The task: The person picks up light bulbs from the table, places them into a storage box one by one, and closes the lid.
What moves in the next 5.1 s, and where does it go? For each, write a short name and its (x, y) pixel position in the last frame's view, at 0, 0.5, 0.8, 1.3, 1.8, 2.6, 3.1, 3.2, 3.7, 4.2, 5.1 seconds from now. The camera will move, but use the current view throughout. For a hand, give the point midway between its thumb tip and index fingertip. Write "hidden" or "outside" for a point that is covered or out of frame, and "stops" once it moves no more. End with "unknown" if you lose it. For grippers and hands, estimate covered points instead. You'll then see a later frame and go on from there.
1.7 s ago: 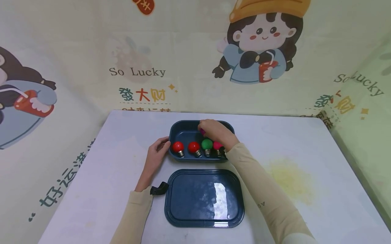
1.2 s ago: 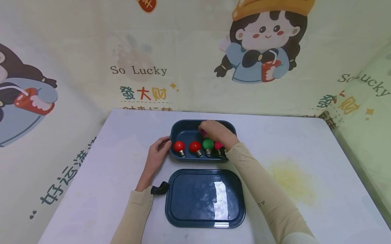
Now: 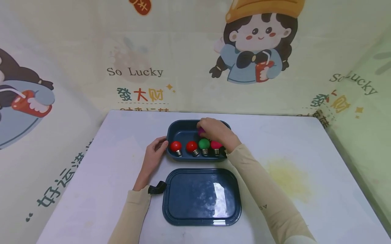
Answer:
dark blue box lid: (202, 197) (202, 197) (202, 197) (202, 197) (202, 197) (202, 197) (202, 197) (202, 197) (202, 197) (203, 196) (202, 188)
left hand: (167, 140) (167, 140) (167, 140) (166, 139) (164, 143) (164, 155) (168, 165) (168, 167) (169, 173) (169, 175) (165, 169)
right hand: (198, 133) (202, 135) (204, 136) (212, 138) (220, 142) (233, 153) (235, 162) (235, 163) (232, 170) (231, 174) (232, 166)

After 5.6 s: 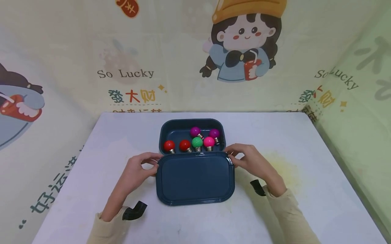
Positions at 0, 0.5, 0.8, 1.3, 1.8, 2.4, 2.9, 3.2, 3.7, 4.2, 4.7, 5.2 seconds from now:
dark blue box lid: (195, 178) (196, 172) (195, 169) (195, 164) (194, 155) (194, 151) (196, 151) (196, 150) (195, 149) (194, 145) (193, 140) (192, 139)
left hand: (158, 163) (157, 160) (156, 158) (154, 155) (154, 152) (152, 151) (152, 153) (150, 153) (154, 150) (156, 153) (156, 147) (154, 144)
right hand: (227, 157) (229, 154) (230, 153) (231, 151) (232, 148) (235, 146) (238, 145) (241, 144) (237, 145) (234, 149) (231, 142) (230, 141)

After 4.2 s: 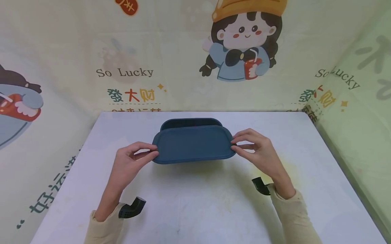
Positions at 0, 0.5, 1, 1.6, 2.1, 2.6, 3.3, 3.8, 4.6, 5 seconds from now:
dark blue box lid: (194, 144) (192, 139) (191, 139) (190, 140) (189, 139) (188, 136) stops
left hand: (155, 152) (155, 146) (153, 143) (154, 145) (153, 143) (155, 140) (157, 137) stops
right hand: (233, 148) (231, 141) (230, 140) (226, 144) (224, 142) (222, 139) stops

